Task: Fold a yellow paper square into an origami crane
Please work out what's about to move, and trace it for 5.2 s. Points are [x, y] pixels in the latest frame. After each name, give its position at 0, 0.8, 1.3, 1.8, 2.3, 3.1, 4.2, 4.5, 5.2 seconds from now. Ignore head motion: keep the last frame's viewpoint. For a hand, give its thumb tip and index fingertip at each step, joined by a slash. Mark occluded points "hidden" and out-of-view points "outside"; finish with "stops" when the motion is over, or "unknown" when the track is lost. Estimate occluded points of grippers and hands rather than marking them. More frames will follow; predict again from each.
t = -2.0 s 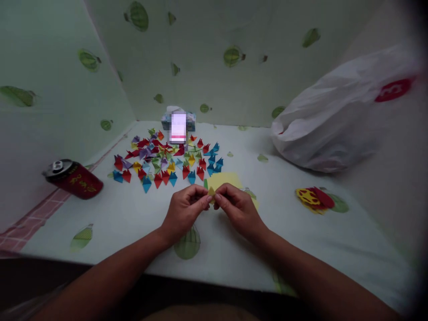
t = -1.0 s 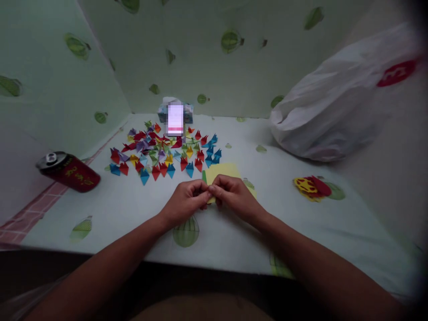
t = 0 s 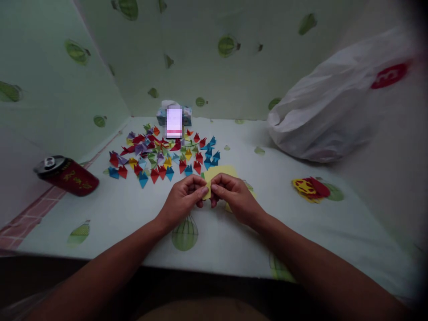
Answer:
left hand: [211, 188]/[207, 189] [209, 187]/[208, 193] [210, 187]/[208, 193] [211, 187]/[208, 194] [211, 189]/[207, 194] [211, 190]/[207, 196] [211, 194]/[208, 201] [211, 191]/[206, 200] [209, 186]/[205, 190]
right hand: [209, 186]/[211, 190] [208, 187]/[211, 193] [207, 188]/[211, 194] [206, 192]/[212, 194] [207, 190]/[213, 193] [209, 186]/[212, 192] [211, 186]/[219, 196] [208, 186]/[214, 194] [210, 185]/[217, 190]

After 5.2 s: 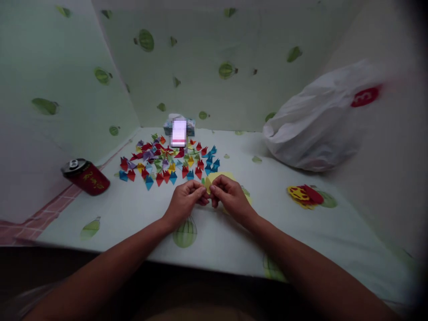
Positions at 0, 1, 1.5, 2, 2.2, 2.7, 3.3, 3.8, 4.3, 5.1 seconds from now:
folded yellow origami paper: [208, 188] [207, 184] [204, 180] [200, 181] [203, 183] [201, 187] [201, 191] [200, 190] [202, 187] [202, 185]
left hand: [208, 188]/[205, 192] [209, 185]/[206, 190] [205, 175]/[202, 181] [202, 178]/[201, 183] [203, 182]/[202, 186] [202, 186]/[200, 190] [202, 189]/[199, 193] [202, 189]/[199, 193] [202, 185]/[199, 190] [203, 183]/[199, 187]
right hand: [209, 187]/[215, 192] [208, 186]/[214, 191] [204, 177]/[209, 182] [201, 180]/[206, 181] [204, 180]/[208, 182] [202, 185]/[206, 185] [200, 187]/[206, 188] [201, 188]/[206, 188] [203, 187]/[207, 188] [206, 187]/[201, 188]

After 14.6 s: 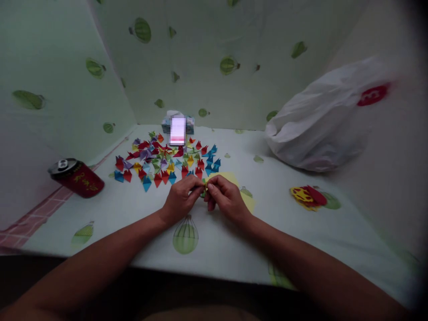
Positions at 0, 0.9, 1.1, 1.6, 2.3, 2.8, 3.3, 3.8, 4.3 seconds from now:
folded yellow origami paper: [205, 186] [205, 187] [206, 188] [209, 184] [209, 184] [207, 186] [205, 187] [204, 190] [200, 193]
left hand: [204, 187]/[204, 190] [203, 188]/[204, 191] [203, 188]/[204, 191] [201, 185]/[202, 187] [203, 188]/[206, 191] [201, 184]/[201, 185] stops
right hand: [207, 185]/[209, 191] [208, 188]/[208, 193] [210, 188]/[208, 192] [215, 185]/[216, 187] [216, 190]/[215, 188] [210, 190]/[215, 193] [203, 197]/[210, 201] [201, 199]/[209, 204] [200, 200]/[209, 209]

